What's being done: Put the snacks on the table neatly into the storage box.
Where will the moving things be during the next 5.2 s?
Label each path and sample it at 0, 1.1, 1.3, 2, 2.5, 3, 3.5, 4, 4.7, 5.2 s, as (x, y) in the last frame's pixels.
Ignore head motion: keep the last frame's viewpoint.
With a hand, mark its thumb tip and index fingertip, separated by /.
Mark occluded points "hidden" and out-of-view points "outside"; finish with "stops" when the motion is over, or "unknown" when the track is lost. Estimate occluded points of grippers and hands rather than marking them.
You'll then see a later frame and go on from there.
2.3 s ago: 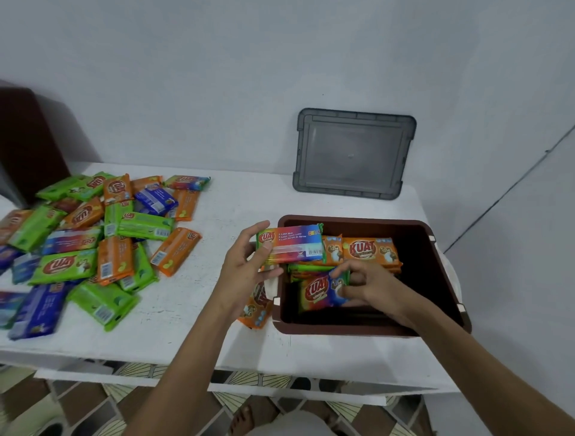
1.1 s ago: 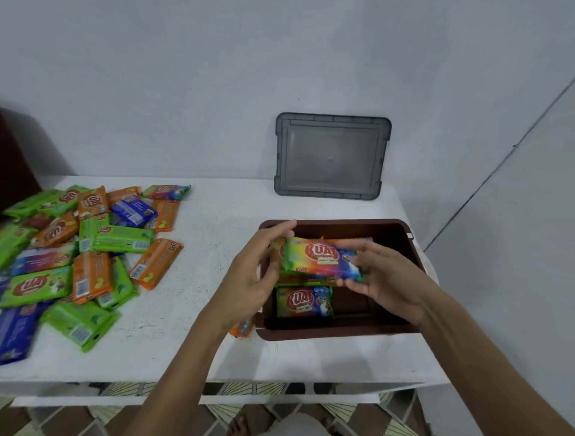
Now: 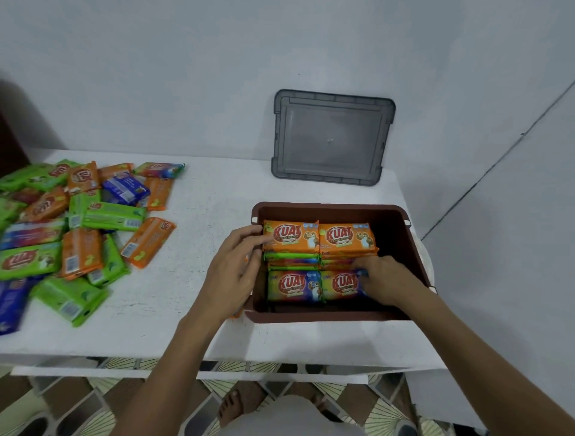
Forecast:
orange snack packet: hidden (225, 276) (215, 276) (192, 255) (298, 256) (293, 282) stops
orange snack packet: (147, 242) (148, 237) (148, 238) (150, 237) (216, 221) (254, 235) (281, 223) (351, 249) (347, 281) (341, 284)
left hand: (257, 247)/(270, 237) (151, 257)/(143, 239) (152, 258)/(143, 234) (149, 243)/(142, 222) (209, 237)/(197, 197) (246, 250)/(230, 205) (294, 250)/(267, 176) (273, 247)/(273, 220) (260, 256)/(269, 240) (220, 273)/(231, 257)
right hand: (355, 278)/(349, 264) (209, 300)/(211, 274) (208, 306)/(200, 276) (209, 263)/(194, 240) (316, 256)/(307, 237) (312, 284)/(302, 267) (299, 221)/(299, 187) (361, 244)/(356, 232) (363, 281)/(358, 273) (300, 246)/(296, 236)

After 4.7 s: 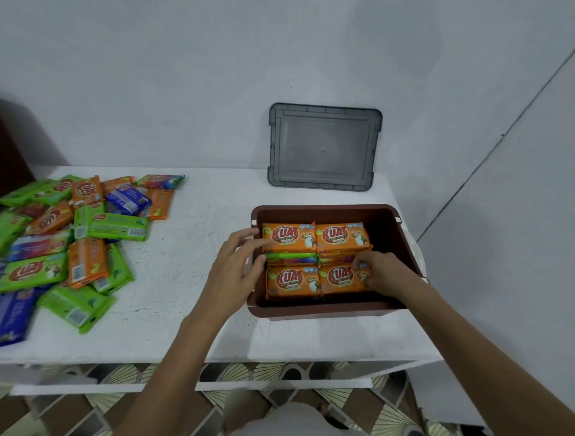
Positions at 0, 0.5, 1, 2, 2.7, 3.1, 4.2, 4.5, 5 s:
orange snack packet: (87, 261) (87, 261) (87, 261) (133, 237) (312, 256) (292, 276) stops
green snack packet: (32, 271) (32, 271) (32, 271) (56, 263) (248, 249) (256, 250) (348, 273) stops
left hand: (262, 255)/(269, 240) (224, 273)/(233, 257) (51, 305)/(44, 284) (67, 278)/(52, 242) (254, 272)/(239, 223) (263, 271)/(246, 225) (267, 256)/(269, 239) (264, 256)/(272, 245) (158, 281)/(166, 266)
right hand: (360, 277)/(355, 270) (298, 243)/(294, 235) (105, 272)/(97, 256) (145, 234)/(134, 215) (328, 254)/(321, 237) (312, 275)/(300, 263) (361, 272)/(354, 262) (362, 269)/(356, 263) (219, 228)/(211, 218)

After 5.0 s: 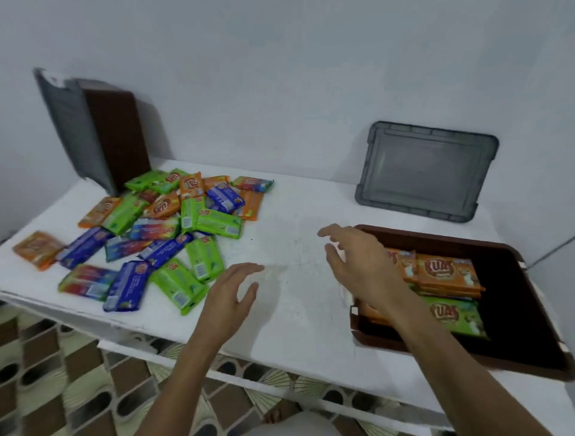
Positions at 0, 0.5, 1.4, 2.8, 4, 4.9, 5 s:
green snack packet: (180, 285) (183, 291) (220, 276) (396, 268) (452, 314) hidden hidden
green snack packet: (205, 257) (199, 255) (267, 243) (382, 300) stops
left hand: (256, 283)/(263, 269) (154, 287)/(183, 261) (200, 267)/(212, 266) (369, 257)/(377, 247) (369, 274)/(377, 268) (204, 235)/(211, 211) (205, 234)/(212, 210)
right hand: (328, 243)/(318, 231) (221, 271)/(183, 262) (277, 246)/(267, 227) (443, 264)/(434, 253) (462, 287)/(454, 279) (223, 207)/(216, 199) (222, 211)/(213, 205)

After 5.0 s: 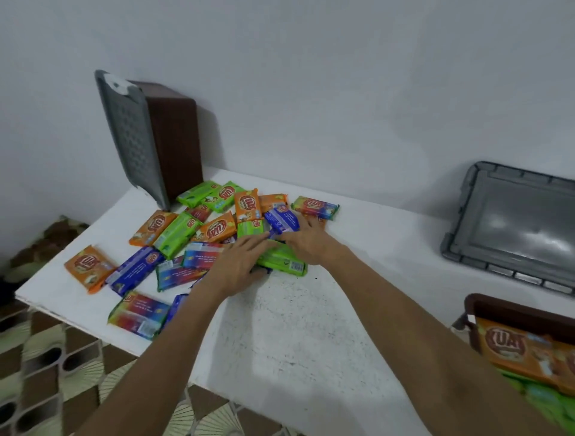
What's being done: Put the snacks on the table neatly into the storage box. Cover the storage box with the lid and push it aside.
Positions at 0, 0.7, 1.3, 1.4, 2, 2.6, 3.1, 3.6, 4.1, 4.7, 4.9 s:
green snack packet: (281, 258) (301, 263) (478, 341) (499, 354) (527, 369) outside outside outside stops
blue snack packet: (282, 220) (328, 231) outside outside (520, 400) stops
gray plastic box lid: (524, 227) (524, 227) (524, 227) (524, 227) (524, 227) (524, 227) (524, 227) (524, 227) (519, 266) outside outside
left hand: (267, 269)/(276, 242) (284, 254)/(292, 247) (467, 348)/(458, 318) (490, 362)/(480, 330) (518, 370)/(512, 341) (534, 372)/(523, 337) (515, 373)/(504, 337) (522, 307)/(514, 287) (477, 252)/(452, 243) (508, 201)/(492, 199) (518, 243)/(524, 249)
right hand: (285, 241)/(274, 232) (347, 234)/(337, 217) outside outside outside outside outside outside outside outside outside

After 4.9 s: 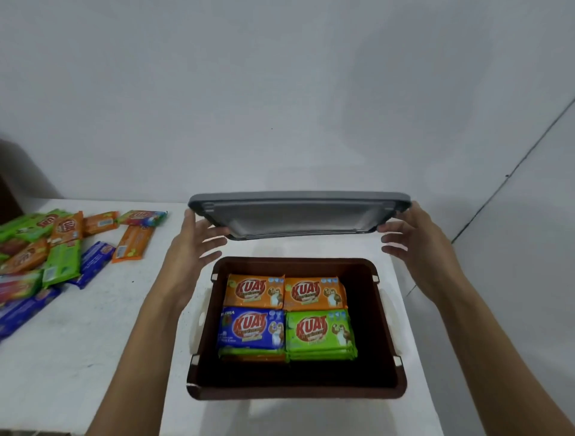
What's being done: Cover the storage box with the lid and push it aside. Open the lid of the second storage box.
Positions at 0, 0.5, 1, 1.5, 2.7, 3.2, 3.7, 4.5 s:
gray plastic box lid: (299, 214) (300, 301) (299, 314) (299, 319) (308, 251) (313, 201) (313, 200) (325, 195)
brown storage box: (296, 328) (296, 328) (296, 328) (294, 397) (306, 308) (313, 241) stops
left hand: (188, 208)/(222, 213) (211, 291)/(217, 286) (215, 314)/(210, 299) (213, 317)/(211, 306) (256, 245)/(235, 223) (271, 191)/(257, 177) (271, 189)/(257, 175) (22, 167)/(20, 163)
right hand: (410, 204)/(384, 213) (383, 296)/(378, 286) (378, 313)/(371, 291) (378, 319)/(381, 307) (358, 258)/(378, 235) (356, 200)/(371, 183) (356, 198)/(372, 182) (133, 153)/(153, 144)

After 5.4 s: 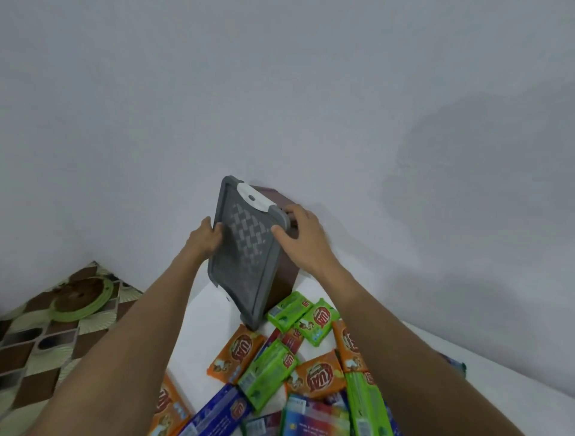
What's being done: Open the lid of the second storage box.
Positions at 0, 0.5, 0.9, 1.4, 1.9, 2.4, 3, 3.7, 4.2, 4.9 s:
gray plastic box lid: (246, 247) (257, 243) (328, 258) outside outside outside outside hidden outside outside
brown storage box: (284, 261) (297, 252) (358, 338) outside outside hidden hidden outside stops
left hand: (222, 222)/(209, 219) (229, 232)/(212, 219) (263, 245)/(232, 226) (473, 348)/(404, 277) outside outside outside outside outside outside
right hand: (270, 227)/(277, 216) (294, 220)/(305, 228) (399, 254)/(413, 241) outside outside unknown

